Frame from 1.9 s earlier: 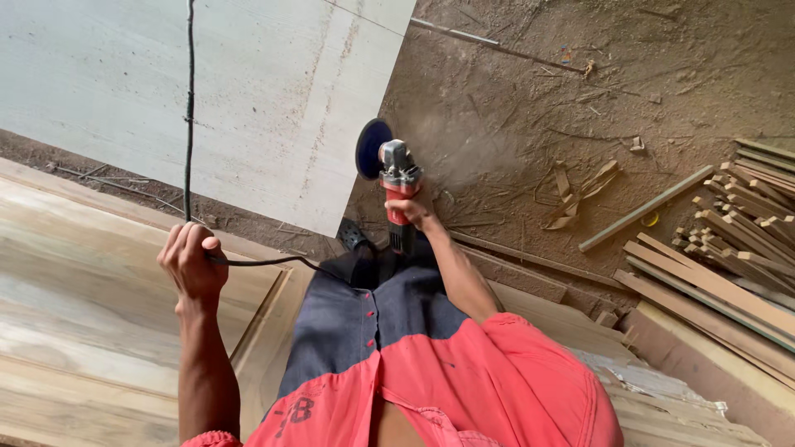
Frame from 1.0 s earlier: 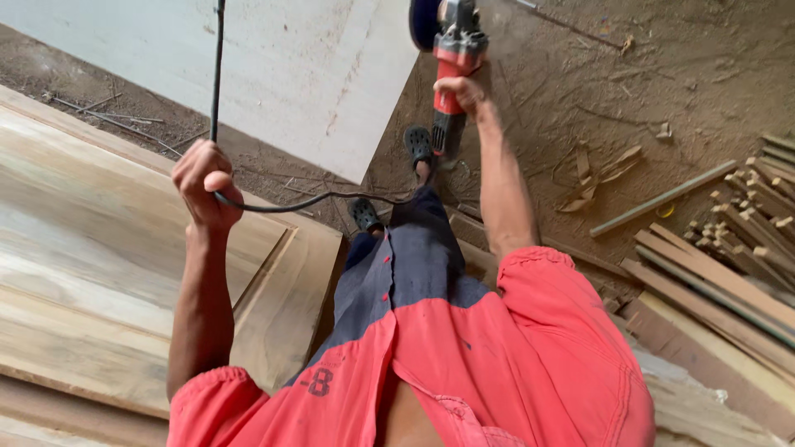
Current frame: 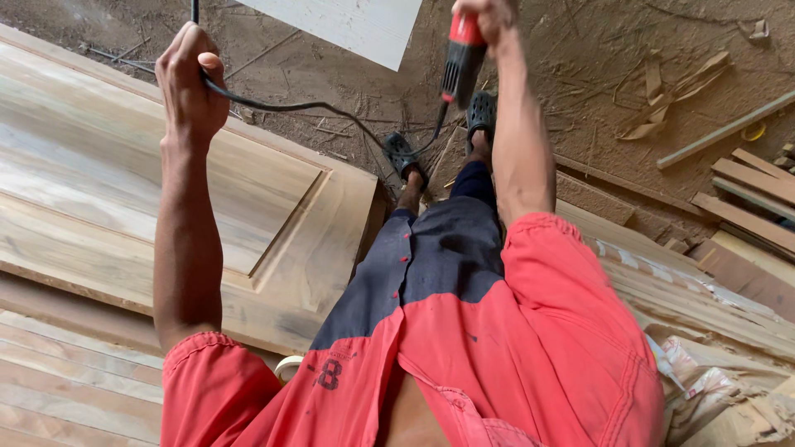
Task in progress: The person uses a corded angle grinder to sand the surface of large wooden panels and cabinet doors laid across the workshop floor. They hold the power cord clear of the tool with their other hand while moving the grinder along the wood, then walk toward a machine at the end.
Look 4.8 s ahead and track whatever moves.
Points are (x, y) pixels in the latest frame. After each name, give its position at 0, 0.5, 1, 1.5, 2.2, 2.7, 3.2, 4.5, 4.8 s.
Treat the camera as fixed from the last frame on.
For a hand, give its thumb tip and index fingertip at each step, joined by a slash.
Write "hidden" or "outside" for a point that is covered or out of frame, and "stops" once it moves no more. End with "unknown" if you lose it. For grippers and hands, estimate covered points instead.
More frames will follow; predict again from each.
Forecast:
red angle grinder: (465, 43) (437, 139) (419, 120) (439, 119) (445, 49) outside hidden (499, 106) (510, 142)
black power cord: (221, 92) (248, 100) (234, 90) (213, 72) (133, 69) outside outside (188, 6) outside
left hand: (215, 45)/(206, 64) (254, 56)/(231, 70) (237, 41)/(216, 58) (187, 20)/(190, 50) (89, 22)/(103, 58) outside outside outside outside
right hand: (452, 28)/outside (424, 146)/(429, 122) (402, 135)/(408, 113) (437, 100)/(420, 104) (449, 14)/(421, 37) outside unknown

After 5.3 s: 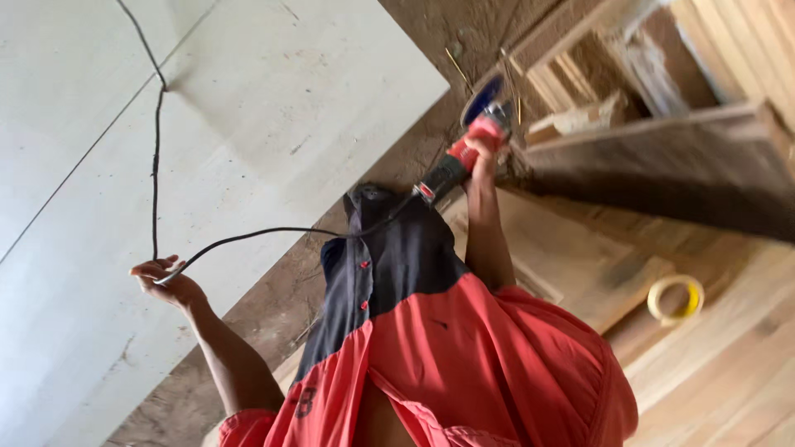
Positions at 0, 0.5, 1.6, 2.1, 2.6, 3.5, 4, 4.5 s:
red angle grinder: (470, 147) (420, 162) (393, 202) (322, 298) (379, 218) (301, 318) (264, 339) (173, 442)
black power cord: (184, 266) (172, 298) (152, 331) (120, 375) (148, 364) outside outside outside
left hand: (117, 271)/(151, 268) (135, 301)/(172, 300) (133, 315)/(145, 316) (81, 358)/(106, 351) (122, 346)/(146, 339) (27, 438)/(59, 426) outside/(29, 443) outside
right hand: (470, 135)/(469, 127) (406, 157)/(414, 147) (376, 210)/(391, 193) (312, 305)/(331, 286) (380, 192)/(388, 185) (288, 316)/(302, 303) (249, 338)/(263, 322) outside/(176, 422)

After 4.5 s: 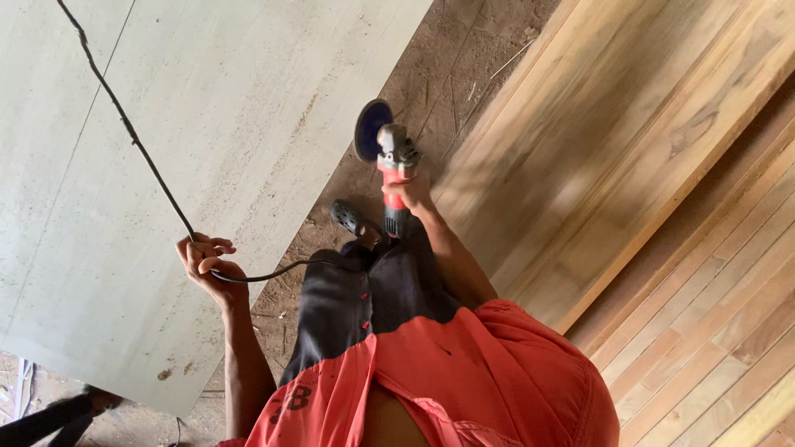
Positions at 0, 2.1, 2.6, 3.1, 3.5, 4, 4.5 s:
red angle grinder: (395, 171) (350, 220) (292, 347) (311, 279) (252, 370) (287, 333) (242, 383)
black power cord: (236, 279) (173, 421) outside outside outside outside outside
left hand: (188, 258)/(215, 255) (144, 422)/(157, 394) outside outside outside outside outside
right hand: (384, 180)/(394, 148) (336, 227)/(344, 210) (282, 348)/(289, 328) (299, 270)/(310, 252) (245, 381)/(247, 363) (272, 327)/(282, 314) (229, 391)/(232, 371)

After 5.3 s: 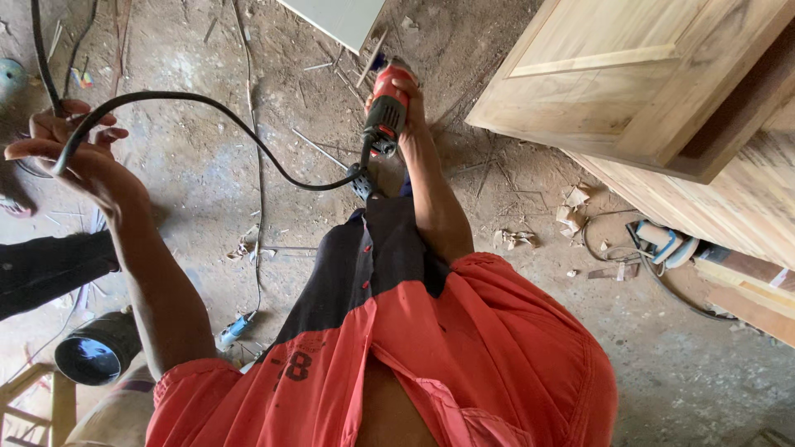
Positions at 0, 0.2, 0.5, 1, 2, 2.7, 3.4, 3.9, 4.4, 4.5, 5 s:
red angle grinder: (389, 102) (380, 97) (419, 17) outside (422, 34) outside outside outside outside outside outside
black power cord: (106, 107) (100, 107) (107, 63) (156, 43) (142, 45) outside outside outside outside outside outside
left hand: (37, 165)/(81, 125) (28, 158)/(76, 128) (41, 124)/(76, 91) (87, 100)/(128, 64) (64, 90)/(108, 52) outside outside outside outside outside outside
right hand: (394, 75)/(376, 74) (388, 68)/(370, 64) outside outside (430, 5)/(405, 21) outside outside outside outside outside outside

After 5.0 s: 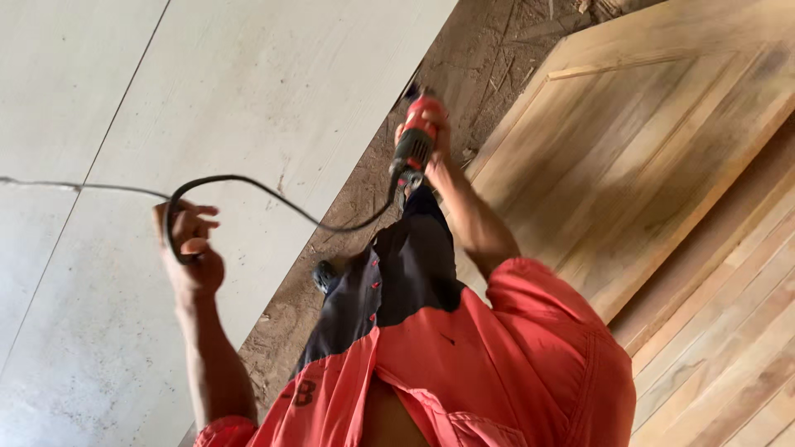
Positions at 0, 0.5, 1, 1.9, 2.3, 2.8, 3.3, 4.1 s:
red angle grinder: (419, 134) (459, 55) (405, 147) outside (470, 12) (340, 196) (233, 356) outside
black power cord: (180, 191) (181, 131) (160, 57) outside (245, 224) (27, 364) outside outside
left hand: (190, 244)/(207, 237) (224, 209)/(245, 194) (162, 148)/(201, 154) (407, 28)/(391, 77) (247, 249)/(266, 257) outside/(44, 376) outside outside
right hand: (424, 111)/(405, 113) (467, 33)/(449, 33) (410, 120)/(396, 123) outside outside (333, 184)/(337, 169) (219, 354)/(224, 336) outside

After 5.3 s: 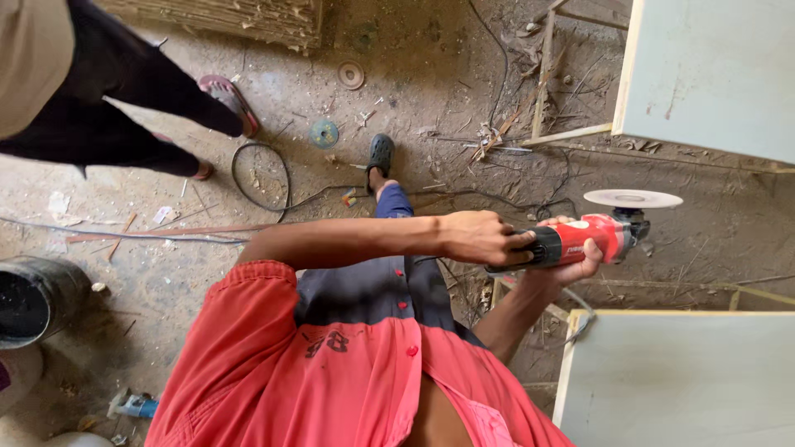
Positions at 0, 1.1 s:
red angle grinder: (574, 241) outside
black power cord: (447, 271) outside
left hand: (504, 256)/(529, 253) outside
right hand: (595, 242)/(572, 220) outside

